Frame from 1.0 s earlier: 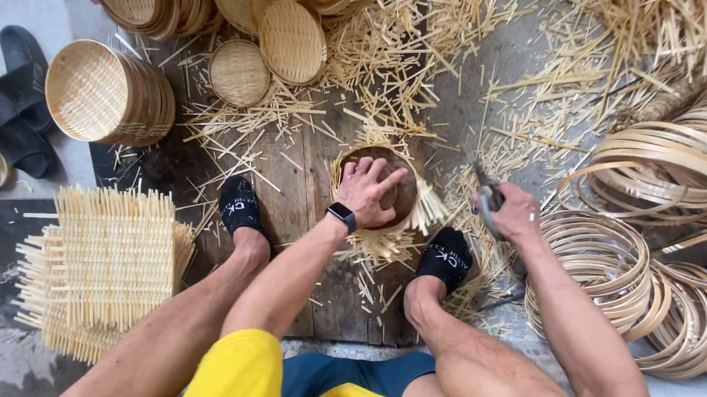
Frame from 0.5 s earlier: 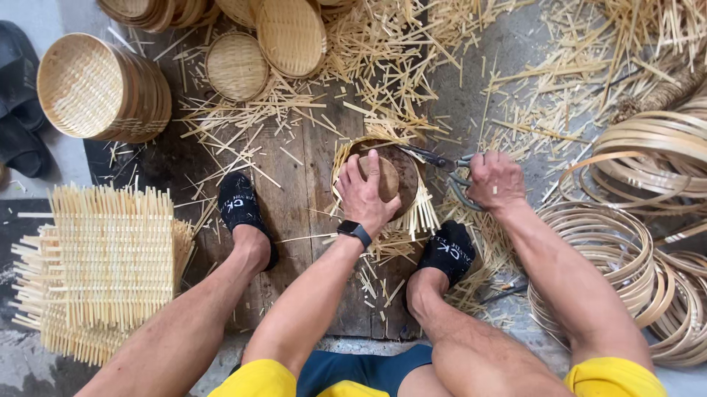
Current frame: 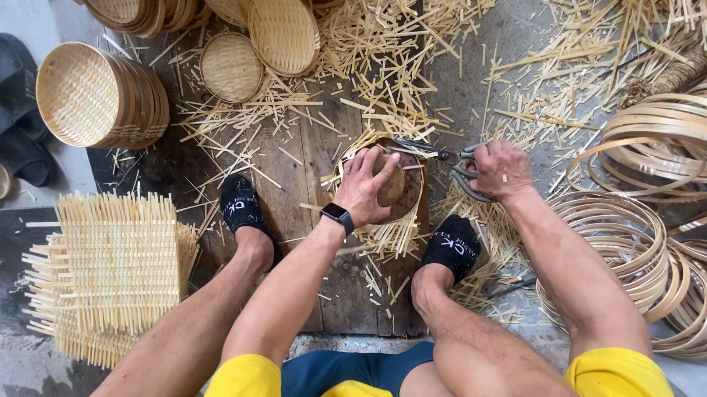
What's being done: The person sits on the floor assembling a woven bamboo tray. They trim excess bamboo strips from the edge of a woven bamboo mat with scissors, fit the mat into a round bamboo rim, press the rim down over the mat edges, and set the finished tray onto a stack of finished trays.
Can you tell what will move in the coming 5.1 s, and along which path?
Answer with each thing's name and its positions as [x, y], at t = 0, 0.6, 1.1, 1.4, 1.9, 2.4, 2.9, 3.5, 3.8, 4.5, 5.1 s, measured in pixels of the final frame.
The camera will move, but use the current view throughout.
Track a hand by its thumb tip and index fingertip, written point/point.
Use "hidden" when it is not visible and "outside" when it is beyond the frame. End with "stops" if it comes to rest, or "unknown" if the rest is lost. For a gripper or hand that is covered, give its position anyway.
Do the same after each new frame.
metal scissors: [446, 158] [443, 157] [440, 157] [448, 155] [449, 156] [445, 157] [444, 162] [452, 159] [446, 154] [445, 153] [517, 128]
left hand: [386, 209]/[398, 154] [411, 189]/[377, 143] [398, 213]/[404, 158] [411, 187]/[361, 146] [398, 201]/[380, 144] [400, 207]/[402, 158] [382, 215]/[404, 171] [397, 212]/[402, 156] [383, 221]/[412, 170] [363, 225]/[410, 193] [373, 141]/[358, 128]
right hand: [469, 161]/[484, 155] [454, 172]/[481, 154] [463, 163]/[475, 149] [463, 163]/[488, 147] [458, 155]/[486, 141] [452, 160]/[477, 145] [458, 156]/[468, 143] [467, 155]/[483, 150] [451, 165]/[477, 141] [467, 160]/[476, 148] [495, 158]/[529, 140]

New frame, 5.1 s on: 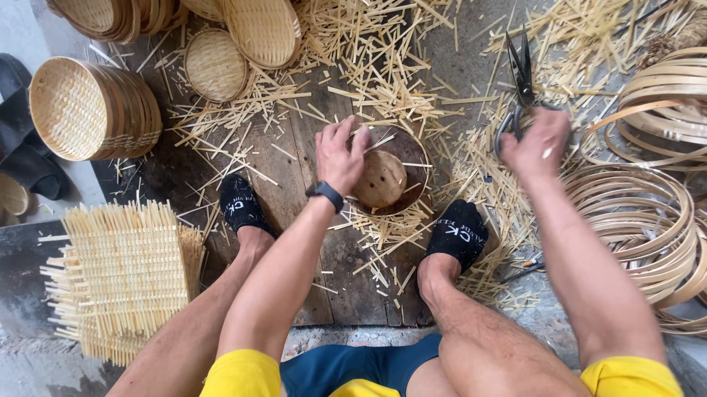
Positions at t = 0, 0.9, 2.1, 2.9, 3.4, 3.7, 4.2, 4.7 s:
round wooden mold with knob: [383, 172] [389, 178] [407, 173] [467, 169] [471, 164] [462, 163] [458, 156] [453, 151]
round woven bamboo tray: [383, 170] [390, 175] [397, 148] [331, 148] [341, 151] [344, 152] [35, 87] [64, 89]
left hand: [367, 125]/[352, 113] [349, 157]/[344, 162] [367, 192]/[366, 169] [282, 163]/[296, 154] [304, 175]/[278, 159] [319, 201]/[337, 181] [87, 128]/[93, 119] [110, 131]/[117, 118]
right hand: [502, 132]/[539, 109] [425, 183]/[429, 179] [424, 190]/[417, 169] [496, 196]/[474, 164] [494, 190]/[477, 160] [487, 188]/[472, 156] [480, 180]/[471, 142] [477, 170]/[466, 139]

